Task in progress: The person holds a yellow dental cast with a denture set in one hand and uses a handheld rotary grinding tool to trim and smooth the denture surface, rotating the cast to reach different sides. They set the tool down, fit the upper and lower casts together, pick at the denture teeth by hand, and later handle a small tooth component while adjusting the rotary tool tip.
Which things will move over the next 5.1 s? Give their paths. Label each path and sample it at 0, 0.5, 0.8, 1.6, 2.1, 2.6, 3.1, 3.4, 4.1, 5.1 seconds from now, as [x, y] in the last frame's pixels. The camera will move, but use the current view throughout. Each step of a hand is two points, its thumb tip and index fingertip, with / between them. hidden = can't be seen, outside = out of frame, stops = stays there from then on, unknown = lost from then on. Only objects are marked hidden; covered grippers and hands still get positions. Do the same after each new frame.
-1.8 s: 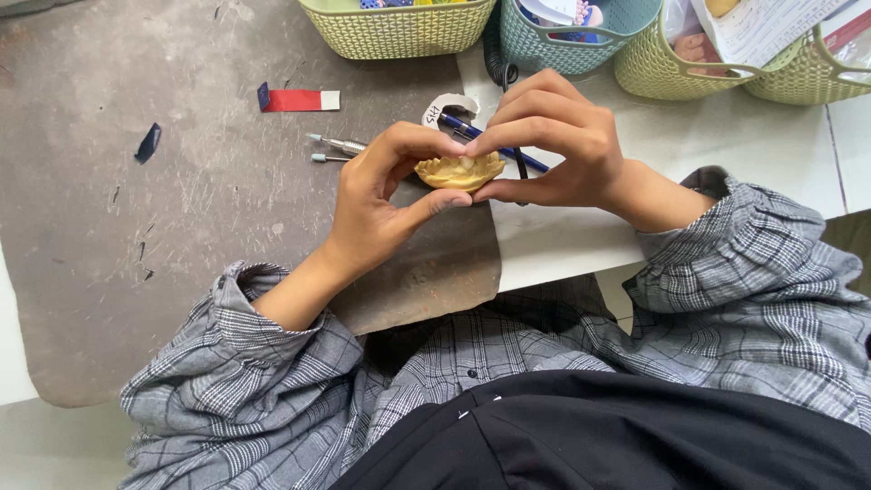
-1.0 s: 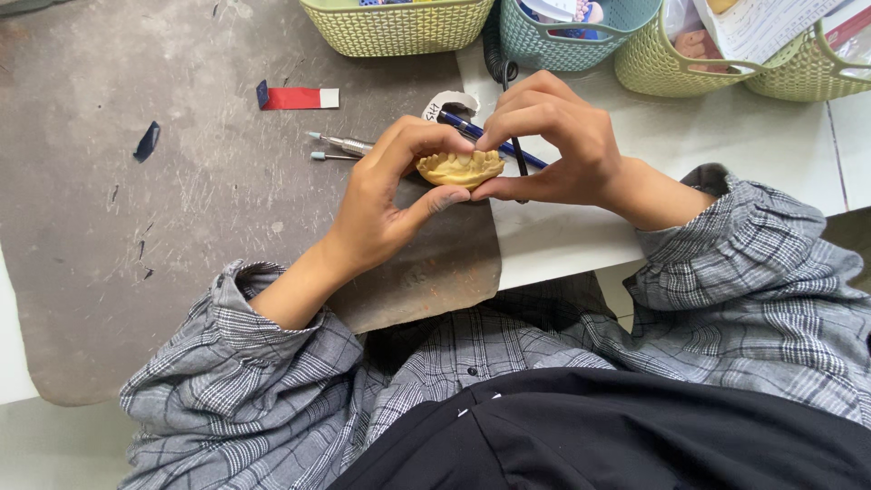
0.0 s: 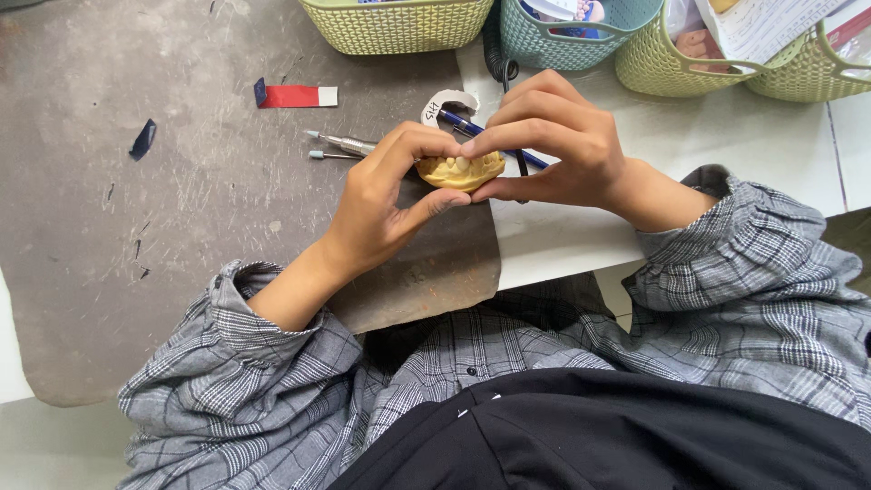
yellow horseshoe-shaped dental cast: [460, 171] [460, 171] [459, 173] [459, 162] [379, 99] [394, 103] [404, 115] [411, 119] [419, 124] [422, 141]
blue mechanical pencil: [470, 128] [470, 128] [470, 128] [470, 128] [470, 128] [492, 133] [504, 126] stops
left hand: [465, 199]/[454, 151] [469, 198]/[456, 145] [468, 204]/[454, 147] [461, 196]/[435, 126] [399, 138]/[336, 62] [404, 138]/[358, 57] [413, 146]/[382, 74] [419, 150]/[397, 91] [421, 155]/[410, 119] [435, 171]/[407, 148]
right hand: [474, 190]/[476, 141] [475, 192]/[490, 142] [474, 195]/[495, 143] [481, 171]/[489, 157] [469, 175]/[483, 120] [506, 156]/[519, 127] [501, 136]/[506, 113] [497, 129]/[496, 107] [487, 124]/[496, 106] [498, 136]/[489, 105]

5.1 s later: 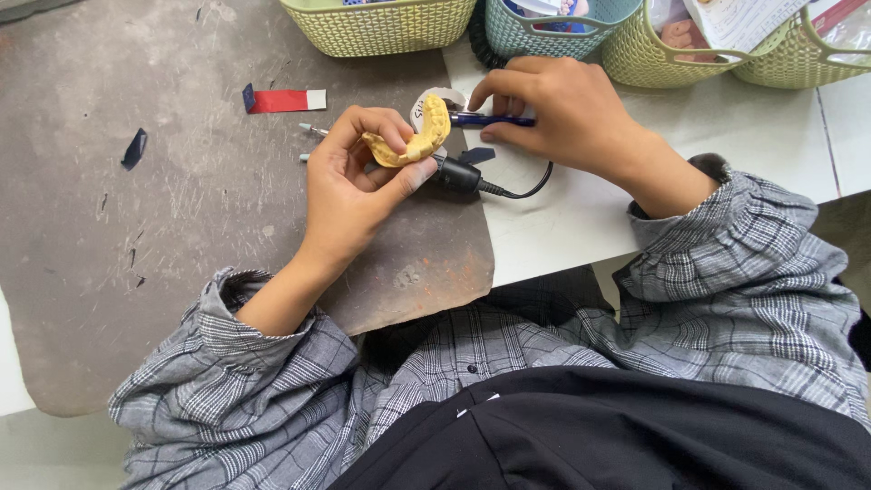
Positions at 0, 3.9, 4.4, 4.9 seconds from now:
yellow horseshoe-shaped dental cast: [412, 140] [428, 157] [430, 158] [451, 168]
blue mechanical pencil: [495, 120] [489, 97] stops
left hand: [426, 169]/[397, 148] [440, 181]/[401, 146] [443, 179]/[405, 146] [459, 195]/[426, 155]

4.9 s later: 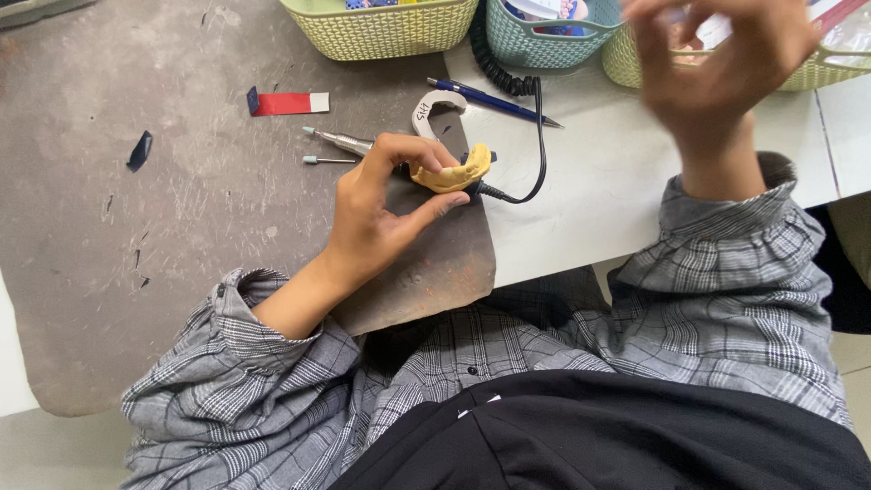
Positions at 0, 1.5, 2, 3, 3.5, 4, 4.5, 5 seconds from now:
yellow horseshoe-shaped dental cast: [453, 170] [460, 175] [469, 182] [475, 194] [464, 193] [470, 210] [475, 218] [473, 219]
left hand: [461, 197]/[428, 157] [468, 197]/[445, 149] [468, 197]/[453, 164] [466, 202]/[448, 186] [451, 209]/[447, 181] [471, 237]/[460, 195] [463, 240]/[454, 207] [461, 240]/[451, 207]

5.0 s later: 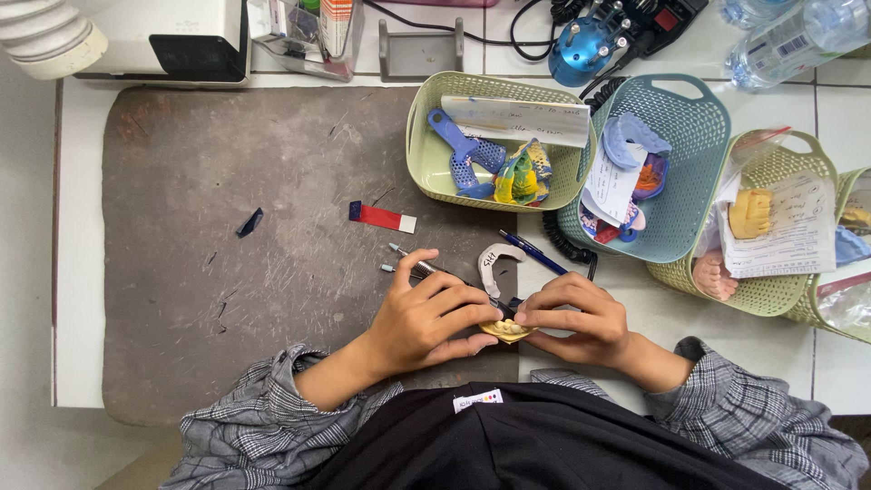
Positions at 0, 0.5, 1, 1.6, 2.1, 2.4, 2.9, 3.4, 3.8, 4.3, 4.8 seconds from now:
yellow horseshoe-shaped dental cast: [508, 329] [498, 313] [499, 305] [506, 310] [507, 312] [508, 314] [508, 313] [506, 314] [506, 315] [505, 313] [499, 294]
clear plastic supply tub: [308, 44] [308, 44] [319, 42] [322, 131] stops
small clear box with white end: [269, 20] [269, 20] [269, 20] [269, 20] [270, 110] [272, 112] [302, 108] stops
orange and white glue carton: [336, 26] [336, 26] [339, 21] [351, 97] [351, 97] [351, 97] [351, 97] [351, 97] [349, 102] stops
left hand: [492, 344]/[493, 316] [341, 142]/[333, 104] [315, 57]/[309, 45] [336, 166]/[314, 139] [289, 128]/[244, 104] [291, 130]/[242, 105] [292, 149]/[305, 130] [312, 165]/[320, 144] [319, 159]/[325, 145] [325, 151]/[325, 143] [405, 232]/[422, 209]
right hand: [520, 330]/[522, 313] [518, 315]/[515, 301] [517, 307]/[515, 295] [530, 312]/[525, 298] [530, 314]/[528, 300] [530, 317]/[528, 301] [529, 315]/[526, 300] [527, 317]/[524, 301] [527, 317]/[524, 301] [525, 317]/[522, 301] [521, 297]/[518, 292]

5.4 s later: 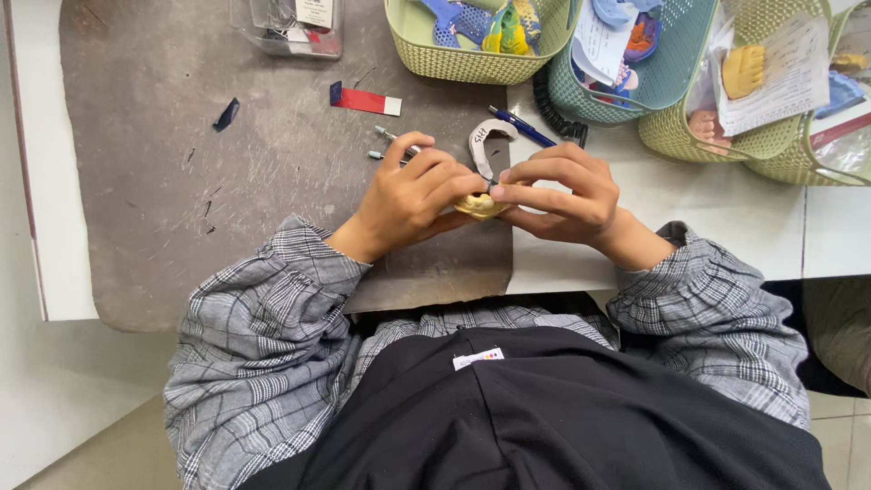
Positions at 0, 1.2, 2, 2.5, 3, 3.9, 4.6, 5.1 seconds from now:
yellow horseshoe-shaped dental cast: [480, 206] [491, 215] [481, 231] [465, 155] [453, 154] [468, 190] [600, 81] [607, 90]
left hand: [477, 212]/[479, 183] [460, 216]/[470, 208] [457, 238]/[466, 213] [457, 185]/[441, 155] [449, 177]/[440, 142] [459, 209]/[462, 177] [461, 212]/[471, 159] [461, 221]/[468, 173]
right hand: [492, 195]/[497, 189] [634, 106]/[634, 101] [536, 187]/[539, 174] [495, 178]/[482, 128] [493, 181]/[493, 141] [487, 203]/[482, 176] [608, 116]/[624, 94] [655, 103]/[658, 95]

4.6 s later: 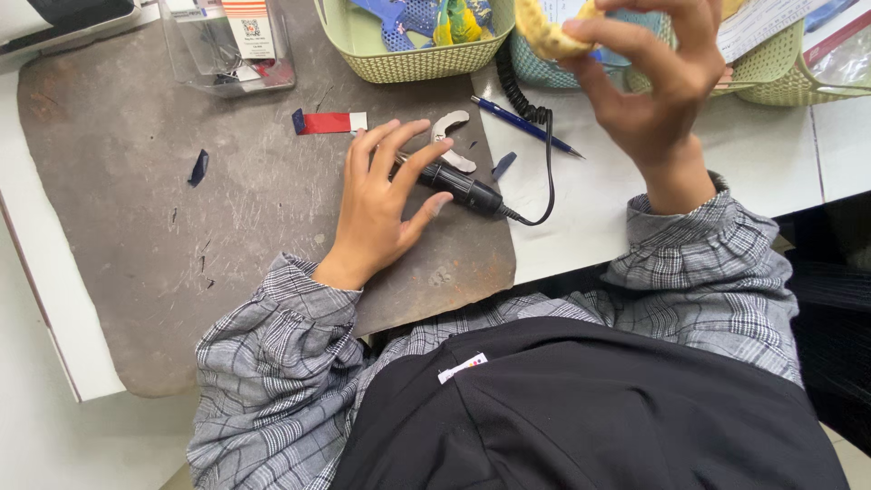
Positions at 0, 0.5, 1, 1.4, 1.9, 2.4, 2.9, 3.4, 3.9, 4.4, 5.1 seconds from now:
white dental arch cast: [444, 133] [444, 133] [440, 158] [405, 151] [417, 145] [415, 122] [393, 118] stops
yellow dental cast with red marks: hidden hidden hidden outside [603, 0] [474, 103] [446, 141] [439, 174] [448, 203] [396, 187] [365, 181]
green woven basket with papers: [742, 50] [742, 50] [742, 50] [742, 50] [742, 50] [742, 50] [742, 50] [742, 50] outside [640, 61] [415, 269]
left hand: [445, 198]/[442, 142] [448, 207]/[444, 156] [437, 188]/[429, 160] [432, 169]/[418, 149] [443, 169]/[425, 144] [428, 144]/[411, 132] [433, 186]/[415, 116] [451, 203]/[426, 154] [452, 224]/[435, 187] [400, 212]/[402, 170] [406, 290]/[418, 234]
right hand: [574, 65]/[583, 37] [622, 39]/[623, 30] outside outside [607, 49]/[652, 51] [510, 127]/[526, 128] [488, 162]/[486, 169] [511, 156]/[522, 156] [653, 69]/[691, 32] [641, 148]/[663, 131] [501, 313]/[493, 280]

